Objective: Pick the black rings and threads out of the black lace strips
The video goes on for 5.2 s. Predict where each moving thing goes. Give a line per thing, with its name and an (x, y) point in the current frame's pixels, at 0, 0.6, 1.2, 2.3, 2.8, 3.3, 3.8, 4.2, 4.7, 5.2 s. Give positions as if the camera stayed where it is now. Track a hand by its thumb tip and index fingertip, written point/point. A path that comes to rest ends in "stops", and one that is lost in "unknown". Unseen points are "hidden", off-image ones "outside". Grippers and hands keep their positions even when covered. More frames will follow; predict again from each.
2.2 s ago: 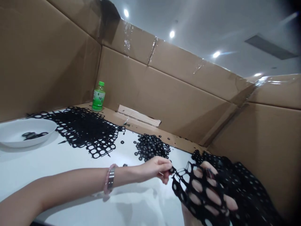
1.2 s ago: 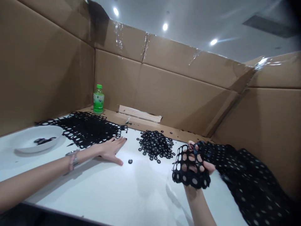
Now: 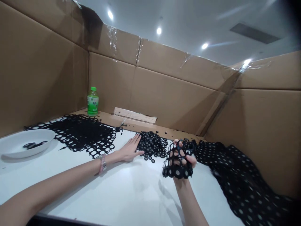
black perforated lace strip: (178, 161) (152, 166) (151, 181) (150, 179) (150, 179) (154, 179) stops
pink patterned tweezers: hidden (192, 169) (218, 178) (142, 167) (144, 166) (151, 167) (155, 167) (156, 168) (152, 167) (148, 169)
left hand: (144, 151)/(141, 138) (137, 155)/(136, 157) (127, 179)/(127, 178) (117, 180)/(117, 168) (118, 178)/(115, 167) (125, 170)/(123, 163) (129, 176)/(126, 162) (117, 173)/(118, 172) (127, 186)/(123, 184) (126, 185)/(122, 183)
right hand: (187, 156)/(185, 144) (169, 167)/(168, 161) (197, 153)/(193, 157) (124, 169)/(130, 173) (125, 167)/(132, 172) (140, 159)/(147, 167) (142, 160)/(148, 168) (141, 160)/(148, 168) (135, 165)/(142, 170) (133, 173)/(138, 175)

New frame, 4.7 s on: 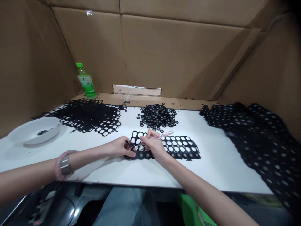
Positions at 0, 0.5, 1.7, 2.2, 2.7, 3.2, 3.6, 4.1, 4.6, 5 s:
black perforated lace strip: (165, 146) (163, 146) (161, 144) (159, 144) (159, 145) (160, 146) (160, 145) stops
pink patterned tweezers: (160, 136) (156, 139) (161, 138) (159, 141) (168, 137) (170, 139) (167, 138) (161, 142) (173, 141) (173, 140)
left hand: (137, 155)/(134, 153) (136, 154)/(133, 152) (139, 151)/(133, 151) (138, 151)/(133, 148) (140, 148)/(138, 149) (145, 152)/(140, 154) (144, 149)/(141, 153) (144, 150)/(142, 152) (152, 148)/(146, 150) (149, 150)/(143, 150)
right hand: (142, 137)/(150, 140) (141, 144)/(147, 145) (145, 142)/(150, 144) (142, 145)/(148, 148) (152, 133)/(160, 139) (152, 135)/(160, 140) (151, 142)/(156, 144) (149, 144)/(153, 146) (157, 141)/(163, 144) (157, 143)/(162, 145)

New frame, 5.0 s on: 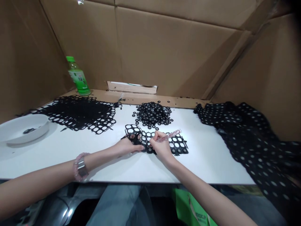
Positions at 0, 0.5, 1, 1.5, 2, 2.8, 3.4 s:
pink patterned tweezers: (167, 137) (162, 140) (174, 137) (176, 139) (173, 138) stops
left hand: (144, 147)/(138, 147) (143, 147)/(139, 144) (145, 146)/(142, 144) (141, 148)/(144, 152) unknown
right hand: (152, 140)/(157, 142) (149, 143)/(152, 146) (158, 135)/(165, 139) (160, 134)/(167, 139) (156, 141)/(161, 142) stops

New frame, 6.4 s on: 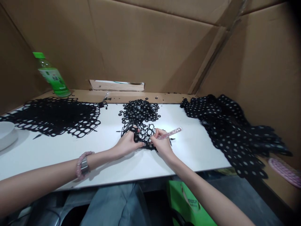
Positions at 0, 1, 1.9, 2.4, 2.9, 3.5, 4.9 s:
pink patterned tweezers: (168, 134) (172, 136) (175, 137) (171, 135) (173, 137) (177, 138) (180, 140)
left hand: (143, 143)/(141, 134) (150, 142)/(147, 135) (148, 143)/(144, 139) (148, 144)/(145, 137) (147, 143)/(145, 137) (150, 144)/(148, 136) (147, 143)/(146, 138)
right hand: (152, 138)/(156, 139) (157, 132)/(165, 136) (158, 134)/(165, 138) (155, 138)/(160, 140) unknown

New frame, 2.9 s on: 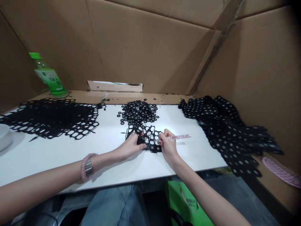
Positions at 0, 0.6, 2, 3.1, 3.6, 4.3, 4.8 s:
pink patterned tweezers: (172, 137) (175, 139) (178, 141) (175, 142) (174, 142) (177, 142) (180, 144)
left hand: (146, 144)/(144, 138) (149, 145)/(146, 137) (146, 144)/(145, 139) (151, 149)/(146, 140) (150, 148)/(146, 137) (150, 146)/(145, 137) (147, 141)/(143, 134)

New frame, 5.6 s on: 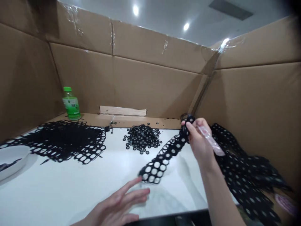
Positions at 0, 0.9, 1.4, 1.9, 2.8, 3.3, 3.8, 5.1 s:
black perforated lace strip: (167, 154) (131, 165) (127, 165) (126, 166) (129, 165) (129, 166) (134, 162) (103, 182)
pink patterned tweezers: (210, 140) (150, 146) (142, 149) (142, 154) (139, 159) (137, 163) hidden (151, 163)
small black ring: hidden hidden hidden hidden (124, 150) (125, 152) (127, 127) hidden
left hand: (125, 198)/(142, 185) (122, 149)/(120, 153) (121, 149)/(120, 152) (120, 151)/(121, 154) (123, 152)/(125, 151) (123, 147)/(123, 155) (129, 125)/(130, 128) (128, 151)/(123, 155)
right hand: (183, 126)/(194, 128) (139, 134)/(138, 136) (132, 146)/(134, 152) (128, 150)/(130, 155) (125, 152)/(135, 152) (125, 153)/(134, 154) (137, 145)/(146, 148) (127, 170)/(133, 160)

